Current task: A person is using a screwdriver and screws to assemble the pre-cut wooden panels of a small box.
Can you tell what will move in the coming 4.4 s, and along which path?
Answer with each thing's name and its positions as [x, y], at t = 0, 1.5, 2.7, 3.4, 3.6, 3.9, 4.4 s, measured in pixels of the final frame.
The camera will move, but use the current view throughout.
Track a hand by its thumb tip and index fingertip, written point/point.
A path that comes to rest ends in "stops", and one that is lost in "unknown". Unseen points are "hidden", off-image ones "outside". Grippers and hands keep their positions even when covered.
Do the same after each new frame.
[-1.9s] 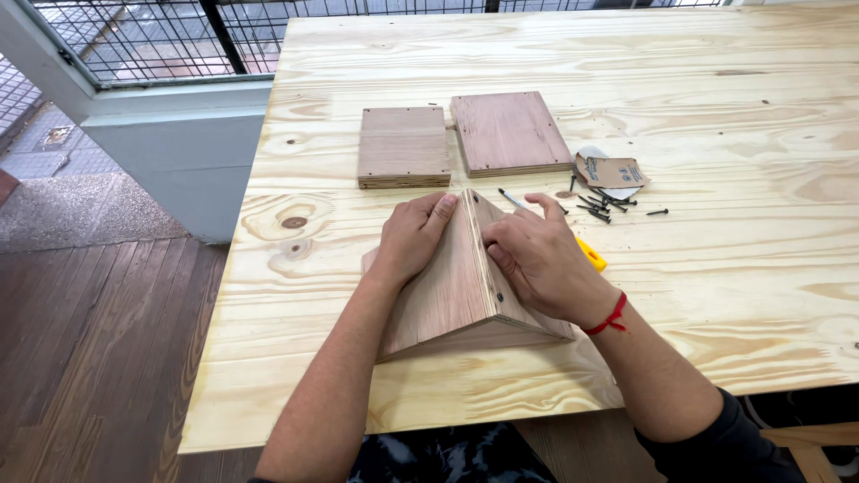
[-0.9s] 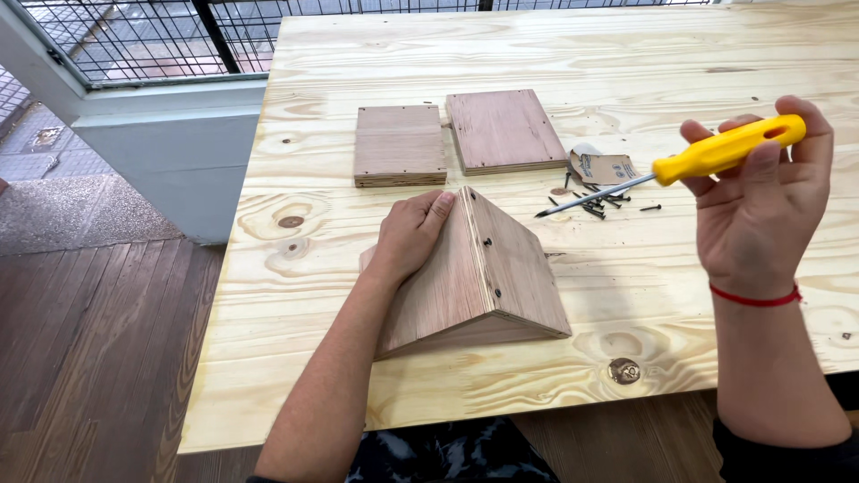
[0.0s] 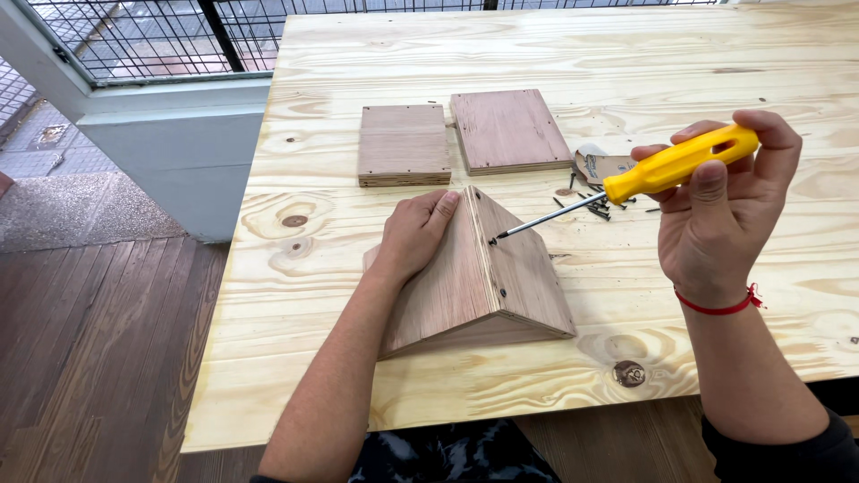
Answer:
yellow-handled screwdriver: [644, 177] [625, 157] [674, 128] [594, 233] [630, 231] stops
L-shaped plywood panel assembly: [478, 268] [477, 261] [477, 261] [479, 262] [481, 256] [472, 238] [502, 223]
black screw: [491, 240] [489, 233] [487, 234] [487, 234] [487, 234] [480, 206] hidden
left hand: [453, 192]/[446, 225] [453, 185]/[444, 218] [452, 186]/[444, 219] [401, 308]/[398, 235] [416, 356]/[399, 269] [384, 306]/[387, 266] [409, 184]/[392, 182]
right hand: [714, 162]/[739, 122] [686, 142]/[727, 78] [715, 117]/[761, 112] [588, 250]/[591, 236] [531, 225]/[527, 194] [508, 203]/[498, 216] [543, 217]/[531, 183]

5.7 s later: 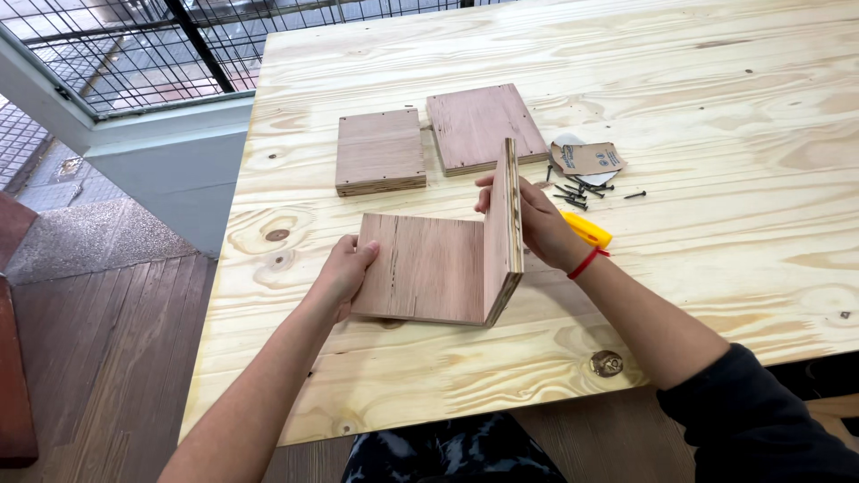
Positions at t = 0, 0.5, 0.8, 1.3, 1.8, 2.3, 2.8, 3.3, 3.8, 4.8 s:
small plywood panel with corner holes: [380, 146] [380, 146] [380, 146] [380, 146] [380, 142] [360, 113] [352, 199] [348, 253] [359, 253] [409, 244]
left hand: [375, 241]/[369, 243] [375, 285]/[350, 274] [372, 236]/[341, 221] [354, 145]/[320, 153] [352, 158]/[331, 153] [332, 128]/[315, 130] [251, 153]/[277, 155] [354, 122]/[378, 170] [360, 126]/[382, 171] [420, 112]/[437, 166]
right hand: [511, 189]/[478, 177] [492, 189]/[464, 201] [491, 188]/[464, 199] [482, 126]/[448, 146] [466, 112]/[426, 142] [520, 102]/[445, 121] [485, 192]/[458, 216] [488, 195]/[462, 220] [481, 183]/[454, 195] [482, 179]/[451, 182]

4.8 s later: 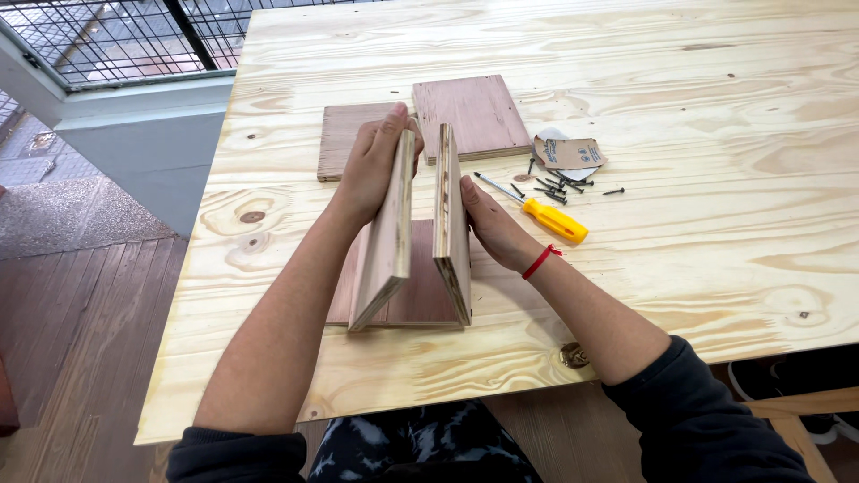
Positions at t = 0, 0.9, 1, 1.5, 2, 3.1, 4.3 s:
L-shaped plywood panel assembly: [446, 255] [453, 289] [453, 289] [461, 268] [456, 263] stops
small plywood panel with corner holes: [384, 235] [395, 218] [396, 218] [377, 218] [348, 219] [369, 182] [370, 191]
left hand: [399, 100]/[415, 156] [461, 105]/[436, 149] [463, 108]/[436, 154] [410, 110]/[403, 143] [290, 176]/[296, 172] [307, 191]/[304, 184] [348, 208]/[341, 189]
right hand: [461, 172]/[431, 174] [465, 176]/[433, 180] [463, 173]/[429, 177] [475, 177]/[450, 212] [475, 183]/[447, 212] [433, 147]/[416, 141] [427, 150]/[419, 143]

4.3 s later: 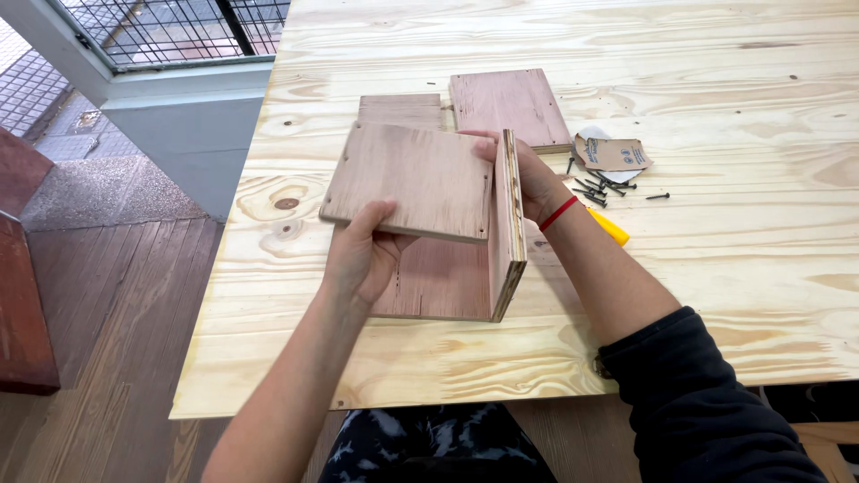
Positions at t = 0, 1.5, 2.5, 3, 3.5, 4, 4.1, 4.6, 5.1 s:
L-shaped plywood panel assembly: [489, 266] [489, 266] [485, 258] [502, 236] [494, 183] [489, 186] stops
small plywood panel with corner holes: [411, 181] [515, 116] stops
small plywood panel: [400, 113] [385, 115] [442, 209] [446, 211] [285, 319] [295, 291] [294, 289] [287, 301] [286, 302]
left hand: [388, 197]/[380, 178] [365, 155]/[354, 120] [474, 122]/[491, 140] [451, 93]/[452, 142] [410, 221]/[411, 232] [414, 259]/[412, 255] [407, 259]/[408, 255] [407, 259]/[408, 255] [418, 255]/[418, 253]
right hand: [470, 142]/[460, 134] [472, 133]/[451, 142] [522, 138]/[487, 181] [560, 123]/[529, 155] [479, 239]/[468, 234] [471, 253]/[463, 243] stops

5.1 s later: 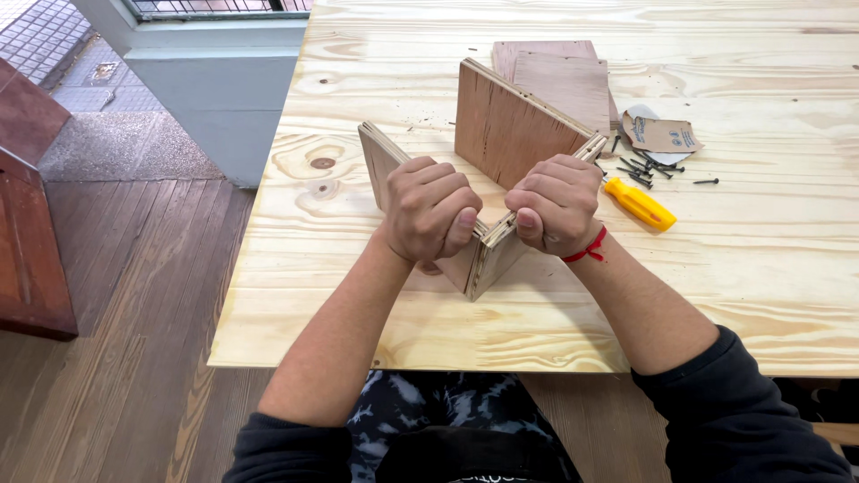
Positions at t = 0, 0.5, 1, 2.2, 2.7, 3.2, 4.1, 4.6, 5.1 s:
L-shaped plywood panel assembly: [542, 150] [546, 150] [548, 149] [554, 135] stops
small plywood panel: [419, 217] [414, 216] [407, 201] [395, 160] [401, 168] [369, 184] [423, 176] [420, 197] [429, 205]
left hand: [474, 215]/[466, 216] [462, 218]/[458, 219] [415, 186]/[426, 196] [345, 126]/[375, 124] [357, 158]/[388, 153] [352, 158]/[377, 149] [369, 93]/[392, 88] [348, 110]/[390, 139] [363, 116]/[399, 149]
right hand: [524, 218]/[511, 210] [534, 216]/[517, 209] [532, 215]/[517, 210] [420, 188]/[403, 172] [422, 192]/[411, 184] [427, 161]/[434, 145] [448, 160]/[424, 108] [501, 158]/[524, 191] [521, 174]/[535, 202]

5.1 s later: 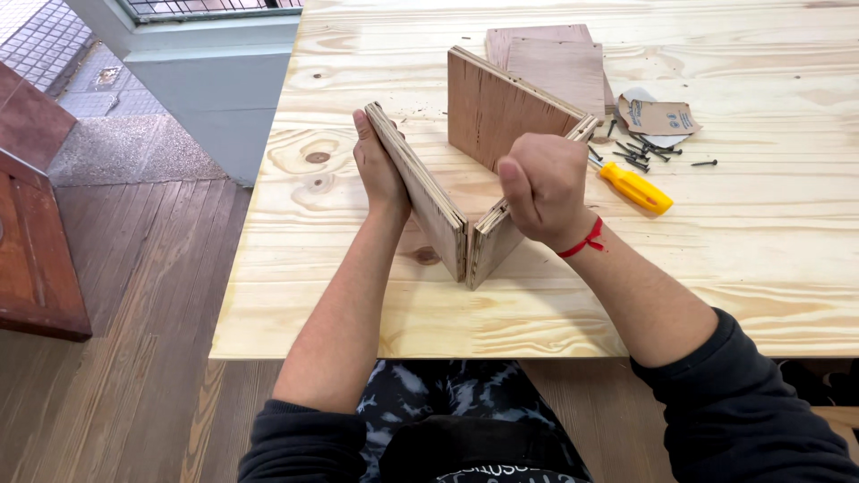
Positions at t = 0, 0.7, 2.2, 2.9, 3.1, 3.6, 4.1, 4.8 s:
small plywood panel: [421, 197] [422, 197] [416, 194] [411, 191] [411, 192] [411, 191] [409, 190] [383, 178]
left hand: [353, 111]/[389, 143] [353, 112]/[387, 143] [343, 111]/[378, 141] [337, 107]/[368, 137] [336, 107]/[368, 140] [339, 104]/[371, 140] [334, 106]/[368, 139] [292, 105]/[350, 126]
right hand: [505, 161]/[522, 189] [509, 182]/[515, 200] [514, 182]/[511, 203] [505, 175]/[504, 196] [507, 175]/[503, 196] [504, 175]/[497, 195] stops

